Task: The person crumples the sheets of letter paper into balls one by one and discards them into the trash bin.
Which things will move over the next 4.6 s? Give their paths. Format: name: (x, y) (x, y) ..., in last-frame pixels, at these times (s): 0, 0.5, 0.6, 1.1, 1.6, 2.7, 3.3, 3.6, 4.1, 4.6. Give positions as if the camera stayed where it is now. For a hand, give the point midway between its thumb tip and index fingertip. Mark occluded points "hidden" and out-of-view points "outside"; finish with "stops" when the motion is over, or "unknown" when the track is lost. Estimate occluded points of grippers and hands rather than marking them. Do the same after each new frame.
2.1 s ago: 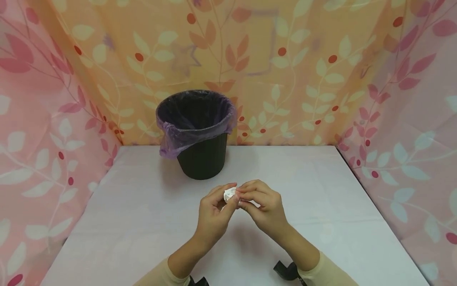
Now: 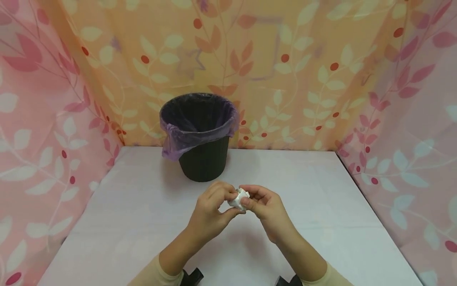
crumpled white paper ball: (240, 199) (246, 203) (247, 204) (240, 203) (236, 196) (241, 195) (245, 191) stops
left hand: (239, 207) (243, 210) (244, 210) (243, 202) (238, 200) (238, 198) (232, 193) (223, 186) (211, 178) (199, 169)

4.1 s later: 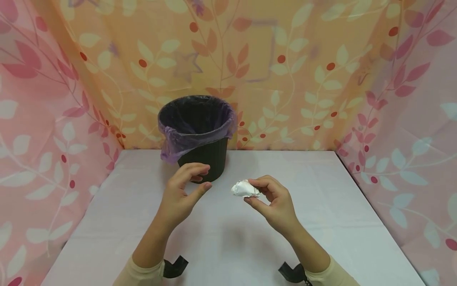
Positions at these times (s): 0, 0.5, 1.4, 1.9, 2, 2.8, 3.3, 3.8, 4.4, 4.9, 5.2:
crumpled white paper ball: (245, 189) (245, 189) (247, 187) (248, 187) (248, 187) (249, 186) (249, 185) (253, 177) (252, 145) (241, 115) (230, 101)
left hand: (209, 179) (197, 170) (174, 143) (171, 128) (169, 126) stops
right hand: (246, 194) (246, 192) (249, 192) (249, 191) (249, 191) (250, 190) (250, 189) (254, 182) (254, 150) (243, 118) (232, 104)

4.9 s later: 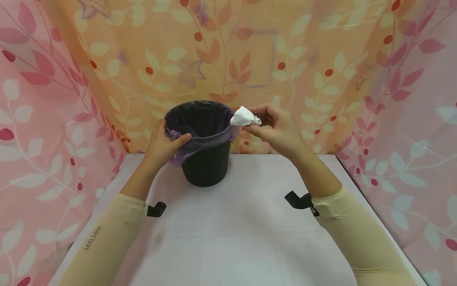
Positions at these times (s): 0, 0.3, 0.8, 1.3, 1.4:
crumpled white paper ball: (244, 118) (234, 105) (220, 96) (215, 90) (212, 90)
right hand: (246, 121) (236, 108) (221, 95) (215, 87) (213, 88)

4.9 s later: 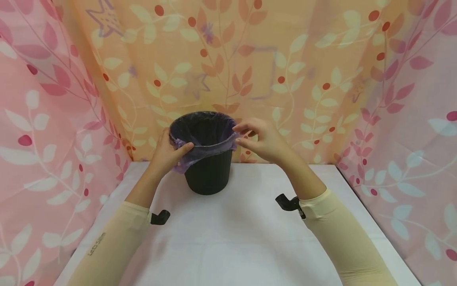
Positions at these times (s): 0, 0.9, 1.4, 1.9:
left hand: (183, 136) (175, 146) (180, 165) (187, 185)
right hand: (234, 137) (249, 159) (255, 173) (257, 186)

